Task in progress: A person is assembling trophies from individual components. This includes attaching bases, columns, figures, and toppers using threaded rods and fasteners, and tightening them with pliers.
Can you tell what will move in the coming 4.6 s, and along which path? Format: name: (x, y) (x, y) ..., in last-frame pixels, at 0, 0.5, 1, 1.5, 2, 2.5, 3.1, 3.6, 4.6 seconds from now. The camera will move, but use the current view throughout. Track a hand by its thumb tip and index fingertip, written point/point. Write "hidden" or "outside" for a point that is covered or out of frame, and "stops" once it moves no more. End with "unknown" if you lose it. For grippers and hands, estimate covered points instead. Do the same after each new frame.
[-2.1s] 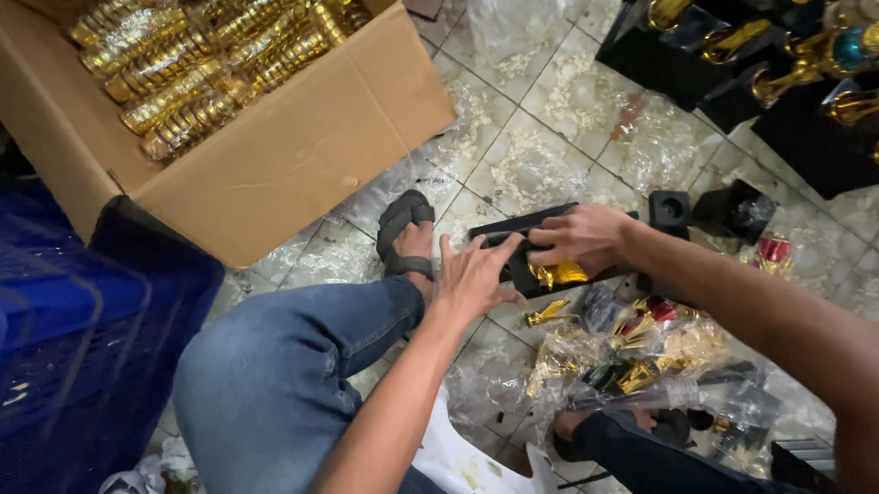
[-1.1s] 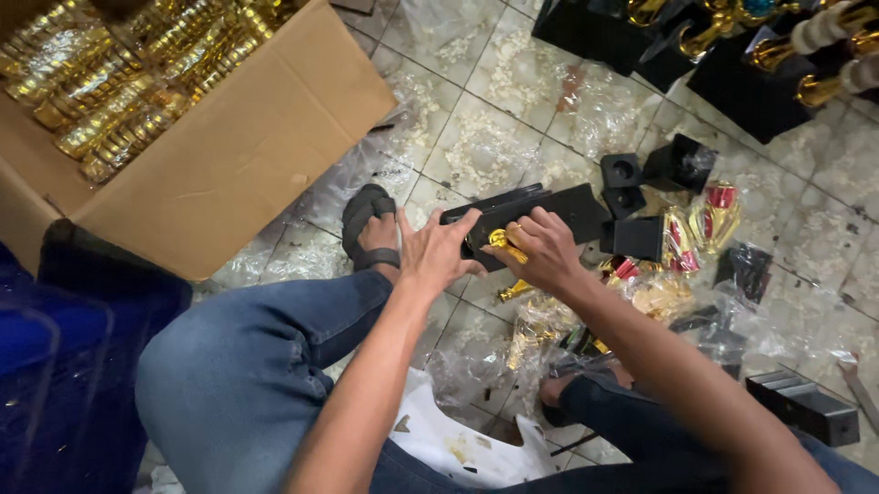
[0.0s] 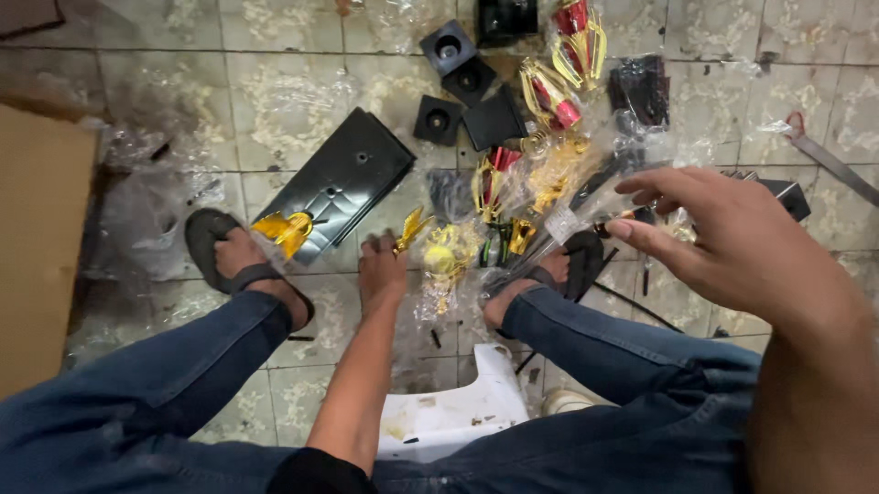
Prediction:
black two-tier trophy base: (336, 185) (336, 185) (336, 185) (319, 174) (333, 221) (318, 245) (297, 268) (309, 264) (310, 257)
gold wing ornament: (284, 229) (284, 229) (284, 229) (284, 229) (278, 193) (264, 231) (255, 241) stops
gold wing ornament: (409, 229) (409, 233) (459, 278) (669, 165) (400, 229) (357, 269) (366, 276) (358, 283) (372, 262)
left hand: (403, 260)/(390, 242) (420, 270)/(411, 259) (474, 298)/(465, 282) (322, 184)/(342, 188) (325, 233)/(331, 238) (331, 263)/(317, 271) (342, 335)/(339, 310) (369, 343)/(346, 292) (337, 322)/(335, 281)
right hand: (615, 240)/(617, 199) (612, 214)/(613, 187) (464, 315)/(447, 271) (587, 207)/(594, 163) (409, 275)/(406, 244) (352, 294)/(362, 281) (360, 298)/(364, 282) (353, 302)/(354, 284) (360, 290)/(375, 274)

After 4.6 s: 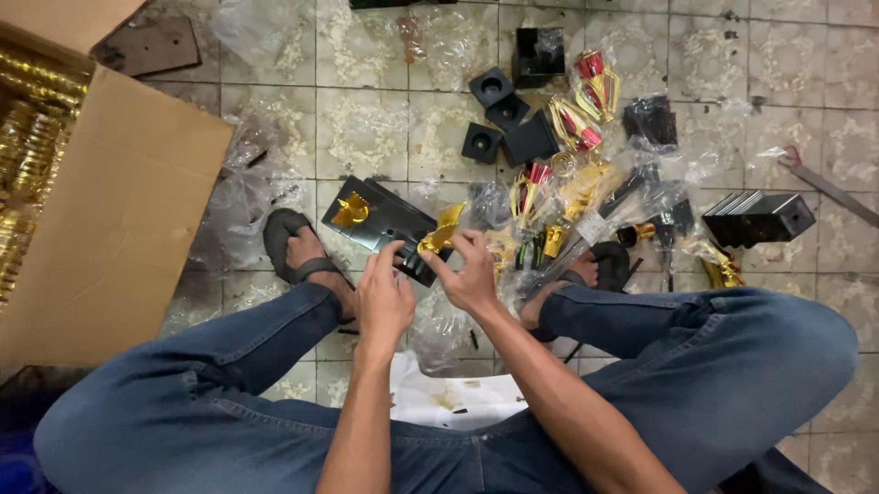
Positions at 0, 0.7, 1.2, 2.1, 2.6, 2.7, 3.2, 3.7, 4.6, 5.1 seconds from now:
black two-tier trophy base: (387, 231) (366, 231) (354, 239) (378, 232) stops
gold wing ornament: (441, 231) (433, 255) stops
left hand: (404, 289)/(405, 253) (419, 269)/(420, 233) (434, 275)/(439, 236) (421, 298)/(392, 245) (426, 294)/(393, 241) stops
right hand: (427, 260)/(439, 249) (438, 277)/(429, 258) (431, 283)/(427, 264) (415, 284)/(421, 242) (435, 285)/(433, 260) (445, 281)/(448, 275) (434, 288)/(434, 254) (434, 286)/(431, 258) (419, 275)/(434, 253) (420, 276)/(434, 253)

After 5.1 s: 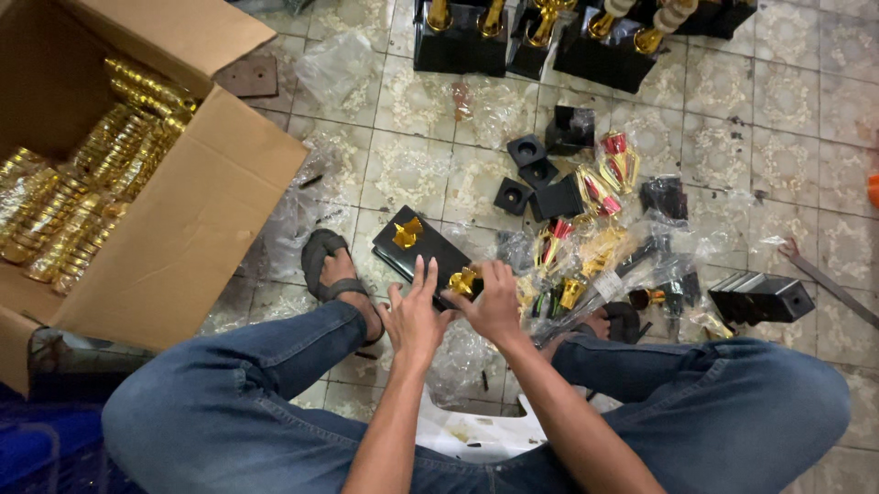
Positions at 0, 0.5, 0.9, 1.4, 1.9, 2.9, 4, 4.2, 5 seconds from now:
right hand: (452, 302)/(468, 283) (459, 307)/(457, 276) (451, 301)/(458, 273) (464, 297)/(474, 290) (455, 296)/(461, 278) (454, 294)/(472, 295) (452, 294)/(454, 262) (474, 288)/(464, 271) (463, 303)/(479, 314)

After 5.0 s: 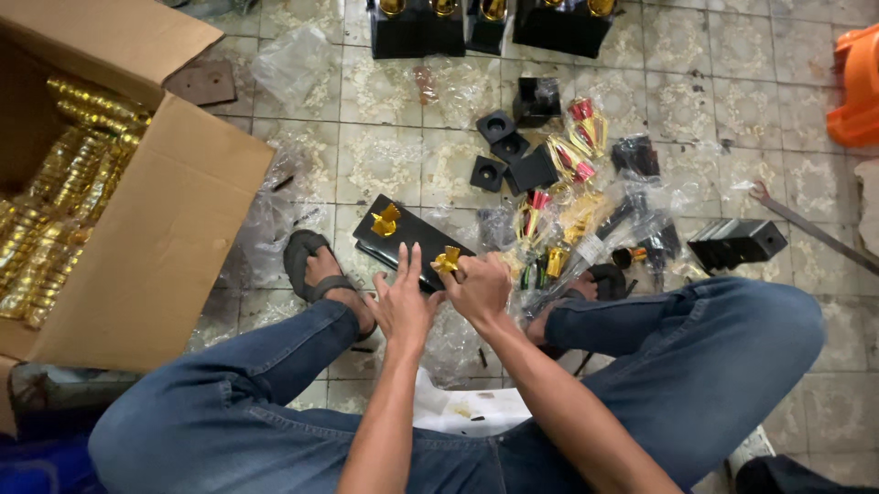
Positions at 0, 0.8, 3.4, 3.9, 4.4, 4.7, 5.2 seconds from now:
black two-tier trophy base: (413, 246) (425, 242) (418, 236) (413, 232) (407, 243) (421, 228) (428, 227)
gold wing ornament: (385, 220) (385, 220) (385, 220) (385, 220) (374, 230) (392, 246) (395, 243)
gold wing ornament: (445, 261) (447, 265) (444, 254) (442, 256) (439, 272) (469, 251) (470, 240)
left hand: (443, 306)/(416, 255) (446, 286)/(437, 268) unknown

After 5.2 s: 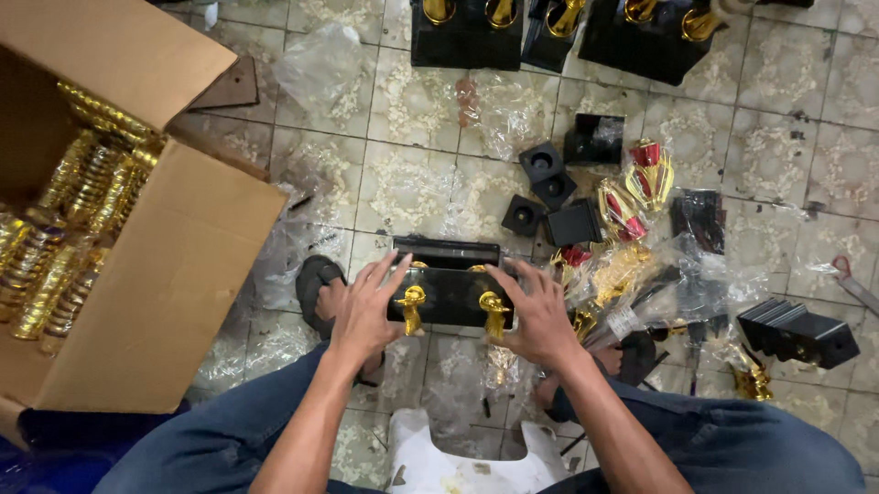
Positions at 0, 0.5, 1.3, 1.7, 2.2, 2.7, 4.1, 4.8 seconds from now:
black two-tier trophy base: (449, 288) (450, 289) (452, 290) (452, 288) (452, 286) (449, 277) (430, 278) (396, 284)
gold wing ornament: (411, 309) (412, 306) (413, 308) (411, 308) (411, 307) (410, 289) (383, 287) (336, 294)
gold wing ornament: (493, 313) (493, 312) (495, 313) (495, 313) (496, 311) (495, 293) (472, 303) (421, 311)
left hand: (401, 332)/(411, 268) (406, 332)/(412, 266) (406, 319)/(422, 296) (403, 317)/(422, 301) (404, 316)/(420, 300) (400, 303)/(408, 287) (378, 301)/(382, 279) (362, 324)/(337, 284)
right hand: (493, 342)/(491, 278) (513, 342)/(498, 274) (504, 327)/(486, 301) (497, 319)/(487, 299) (499, 317)/(489, 297) (512, 316)/(511, 266) (632, 328)/(627, 333) (721, 372)/(718, 366)

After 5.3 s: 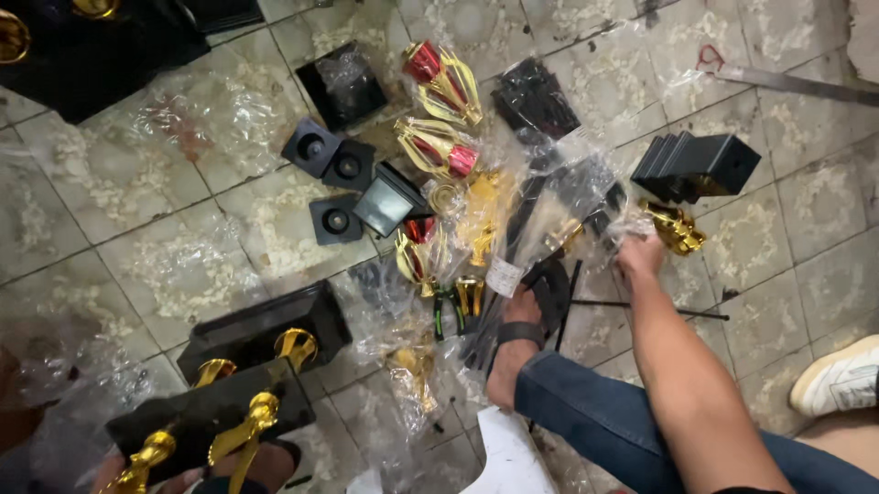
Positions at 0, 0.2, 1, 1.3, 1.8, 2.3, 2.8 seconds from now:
black two-tier trophy base: (227, 391) (230, 391) (233, 387) (236, 387) (235, 373) (232, 383) (232, 383)
gold wing ornament: (141, 462) (144, 462) (147, 460) (151, 460) (154, 440) (150, 425) (150, 425)
gold wing ornament: (247, 432) (251, 429) (264, 410) (267, 408) (271, 390) (241, 428) (241, 428)
black threaded rods: hidden hidden (605, 224) (600, 226) (650, 282) outside (469, 383)
left hand: (182, 479)/(155, 432) (201, 472)/(163, 430) (215, 458)/(160, 471) (220, 455)/(162, 471) (224, 457)/(193, 464) (297, 488)/(270, 473) outside
right hand: (623, 231)/(632, 226) (602, 222)/(615, 219) (590, 226)/(598, 220) (583, 226)/(594, 229) (636, 307)/(657, 309) outside (598, 493)/(560, 474)

